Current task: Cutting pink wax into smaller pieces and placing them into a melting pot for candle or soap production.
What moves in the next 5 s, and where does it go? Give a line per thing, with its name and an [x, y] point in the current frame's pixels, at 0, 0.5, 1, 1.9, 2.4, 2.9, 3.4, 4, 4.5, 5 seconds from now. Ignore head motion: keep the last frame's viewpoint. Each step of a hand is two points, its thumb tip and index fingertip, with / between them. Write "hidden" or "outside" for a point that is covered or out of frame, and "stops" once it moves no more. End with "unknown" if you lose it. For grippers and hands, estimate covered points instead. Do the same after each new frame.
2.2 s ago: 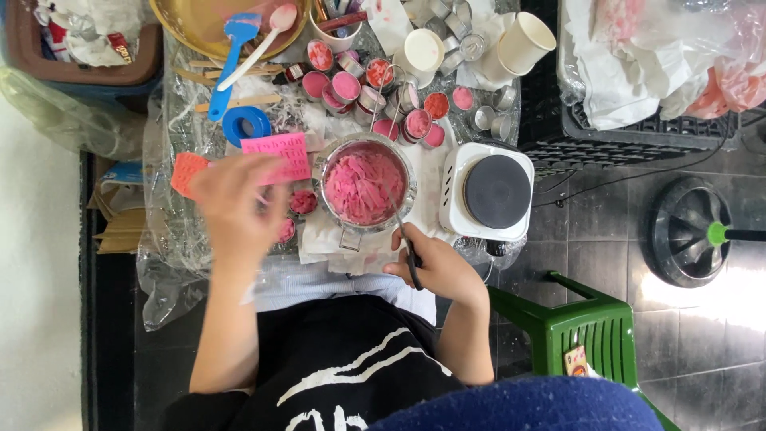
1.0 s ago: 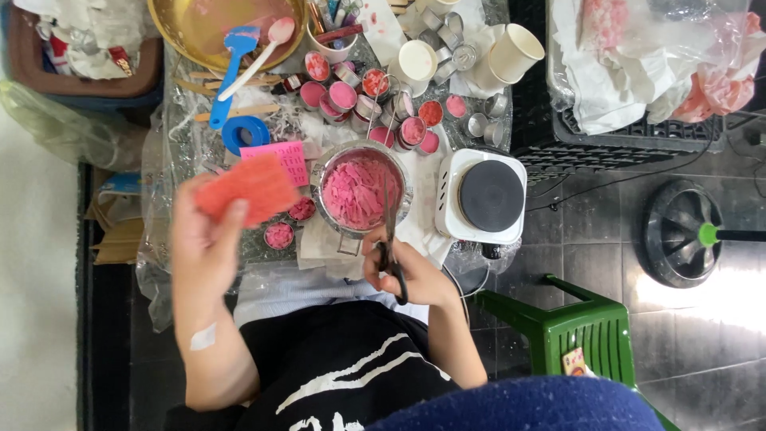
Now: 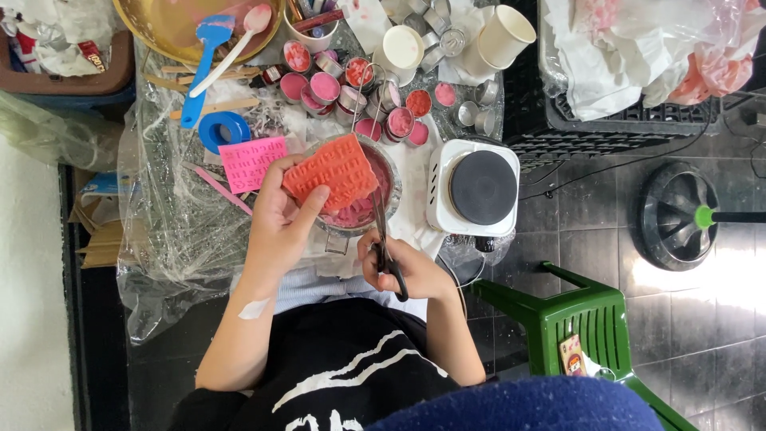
black-handled scissors: [382, 237] [371, 241] [372, 237] [370, 235] [368, 239] [364, 245] [371, 238] [381, 222] [375, 236] [363, 244]
embossed coral wax slab: [332, 174] [343, 188] [340, 187] [332, 204] [329, 186] [331, 183] [336, 182] [351, 185] [312, 165] [334, 166]
left hand: [324, 190]/[310, 162] [337, 207]/[323, 174] [326, 204]/[321, 176] [311, 208]/[325, 191] [299, 196]/[316, 177] [303, 198]/[314, 177] [313, 205]/[299, 158] [334, 222]/[328, 190] [319, 201]/[316, 180] [337, 208]/[333, 193]
right hand: [381, 286]/[365, 260] [365, 282]/[363, 264] [359, 266]/[368, 263] [364, 262]/[365, 263] [371, 275]/[355, 266] [363, 282]/[352, 270] [363, 271]/[358, 261] [365, 247]/[367, 243] [360, 273]/[358, 251] [349, 277]/[365, 270]

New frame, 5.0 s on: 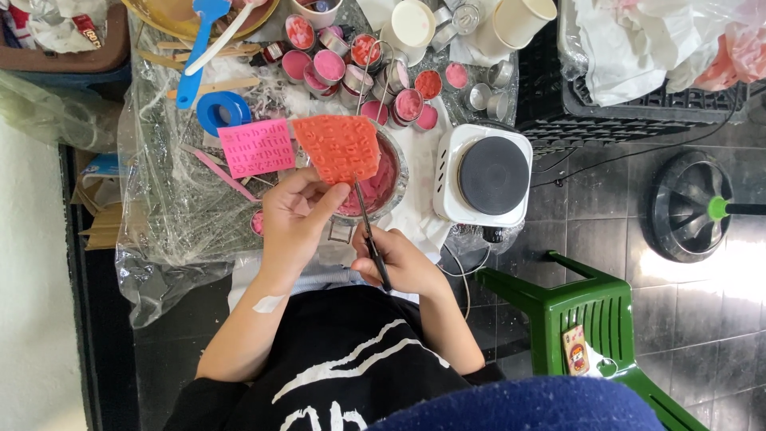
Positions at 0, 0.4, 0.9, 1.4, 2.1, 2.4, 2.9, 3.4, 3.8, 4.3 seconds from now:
black-handled scissors: [367, 231] [369, 233] [371, 234] [384, 236] [400, 222] [395, 225] [395, 227] [394, 225] [393, 229] [410, 219]
embossed coral wax slab: [339, 148] [340, 151] [345, 154] [365, 164] [382, 162] [383, 178] [384, 178] [382, 176] [382, 185] [379, 178]
left hand: [341, 192]/[337, 177] [344, 193]/[340, 186] [331, 187]/[331, 187] [333, 185]/[327, 174] [359, 168]/[357, 156] [348, 164]/[353, 153] [353, 164]/[358, 158] [354, 163]/[360, 159] [358, 172]/[359, 168] [372, 174]/[375, 161]
right hand: [352, 266]/[369, 258] [352, 265]/[374, 259] [361, 272]/[380, 261] [394, 279]/[392, 266] [401, 259]/[412, 250] [398, 265]/[405, 254] [395, 269]/[404, 257] [391, 265]/[405, 253] [401, 268]/[405, 258] [411, 254]/[427, 246]

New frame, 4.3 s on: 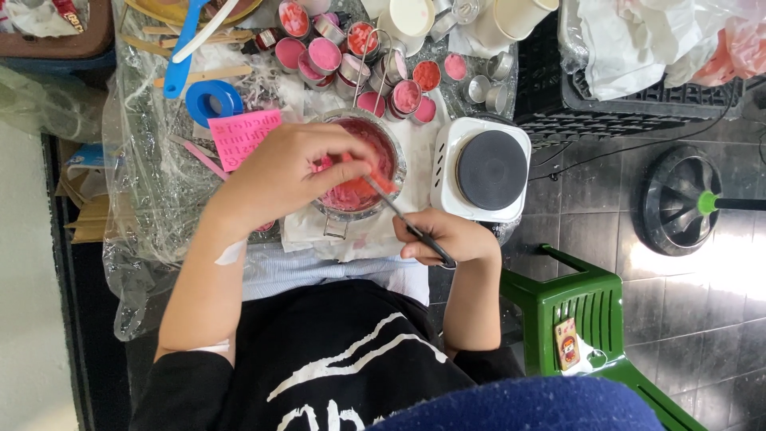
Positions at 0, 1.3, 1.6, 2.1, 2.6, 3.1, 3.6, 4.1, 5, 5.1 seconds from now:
black-handled scissors: [406, 219] [405, 229] [402, 218] [389, 176] [407, 170] [401, 171] [413, 166] [415, 161] [407, 191] [389, 209]
embossed coral wax slab: [376, 178] [339, 208] [332, 178] [346, 177] [360, 167] [354, 175] [358, 185] [357, 182] [344, 177] [340, 173]
left hand: [368, 174]/[371, 161] [342, 215]/[365, 195] [336, 173]/[344, 155] [331, 171]/[328, 150] [281, 196]/[281, 178] [296, 182]/[280, 143] [335, 205]/[331, 174] [321, 203]/[325, 169] [318, 181]/[314, 161] [313, 178]/[308, 155]
right hand: [407, 254]/[423, 246] [427, 267]/[433, 253] [419, 258]/[422, 248] [358, 199]/[362, 193] [375, 191]/[375, 182] [372, 195]/[373, 186] [388, 182]/[384, 187] [385, 174]/[382, 176] [405, 226]/[372, 195] [385, 251]/[355, 219]

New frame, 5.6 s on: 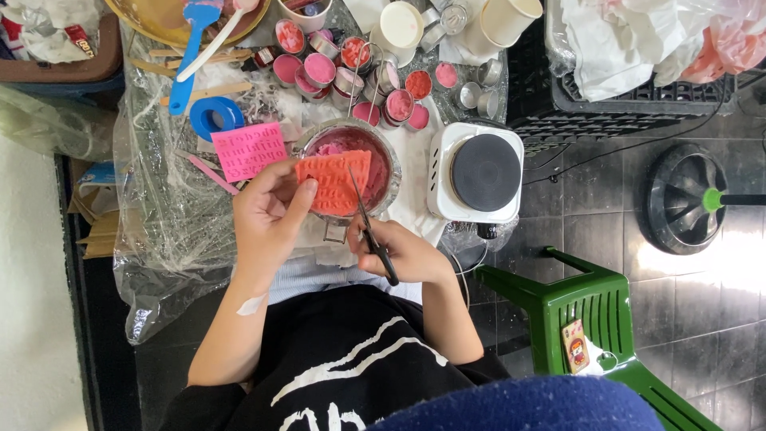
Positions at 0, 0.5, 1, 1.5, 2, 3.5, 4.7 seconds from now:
embossed coral wax slab: [334, 182] [322, 180] [332, 180] [338, 177] [329, 177] [303, 173] hidden
left hand: [310, 186]/[304, 165] [309, 183]/[302, 164] [325, 188]/[314, 170] [328, 186]/[321, 181] [323, 191]/[318, 177] [307, 184]/[296, 176] [356, 246]/[347, 198]
right hand: [358, 268]/[356, 246] [380, 271]/[371, 260] [355, 253]/[374, 253] [348, 275]/[351, 251] [352, 258]/[358, 258] [352, 261]/[371, 260] [356, 267]/[364, 249]

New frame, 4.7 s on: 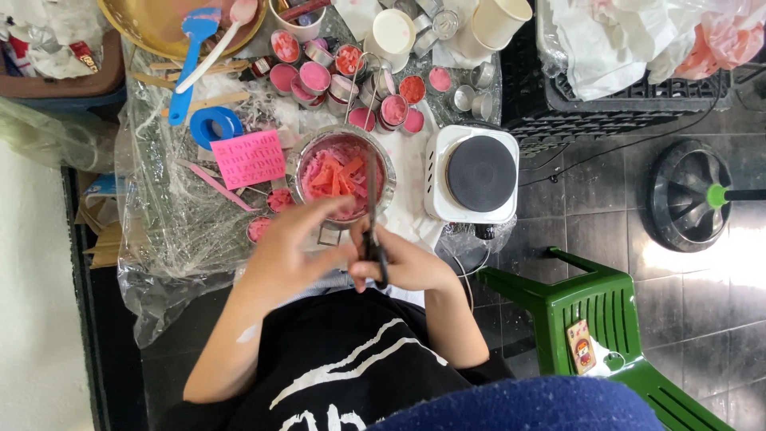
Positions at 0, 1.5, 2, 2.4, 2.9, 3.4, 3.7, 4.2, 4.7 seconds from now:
black-handled scissors: [372, 225] [223, 190] stops
left hand: [354, 250]/[345, 202] [289, 209]/[262, 169] [311, 197]/[299, 164] [312, 198]/[299, 164] [310, 216]/[304, 194] [323, 209]/[314, 199] [315, 201]/[311, 188] [289, 206]/[283, 201] [259, 200]/[260, 183]
right hand: [355, 271]/[363, 253] [326, 226]/[327, 216] [322, 219]/[330, 211] [326, 212]/[330, 208] [350, 194]/[348, 185] [345, 222]/[337, 215] [344, 211]/[335, 203] [357, 202]/[339, 180] [327, 195]/[322, 159]

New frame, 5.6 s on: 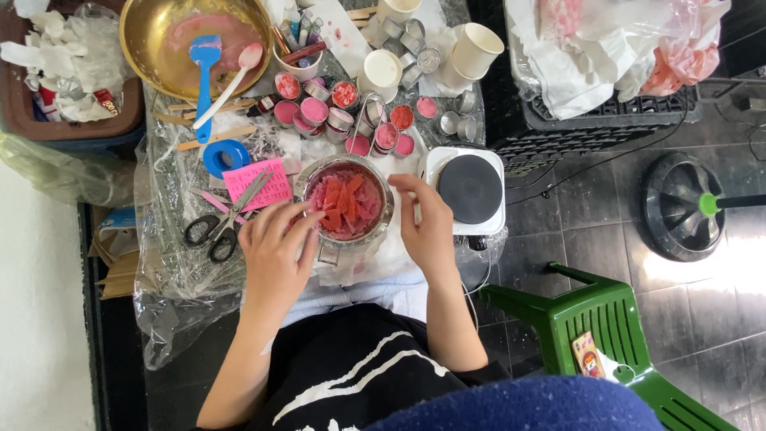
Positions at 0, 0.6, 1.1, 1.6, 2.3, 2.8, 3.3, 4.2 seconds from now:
steel melting pot: [343, 200] [343, 200] [346, 202] [332, 208] [385, 184] [461, 184] [468, 190] [494, 182]
left hand: [315, 232]/[318, 215] [325, 233]/[316, 197] [335, 259]/[344, 260] [301, 262]/[315, 264] [302, 186]/[322, 178] [335, 231]/[334, 227] [395, 207]/[392, 197] [432, 178]/[448, 152]
right hand: [404, 193]/[396, 179] [380, 216]/[384, 167] [426, 209]/[444, 173] [425, 203]/[432, 174] [518, 166]/[480, 175] [572, 213]/[544, 202] [568, 224]/[539, 212] [460, 249]/[486, 246]

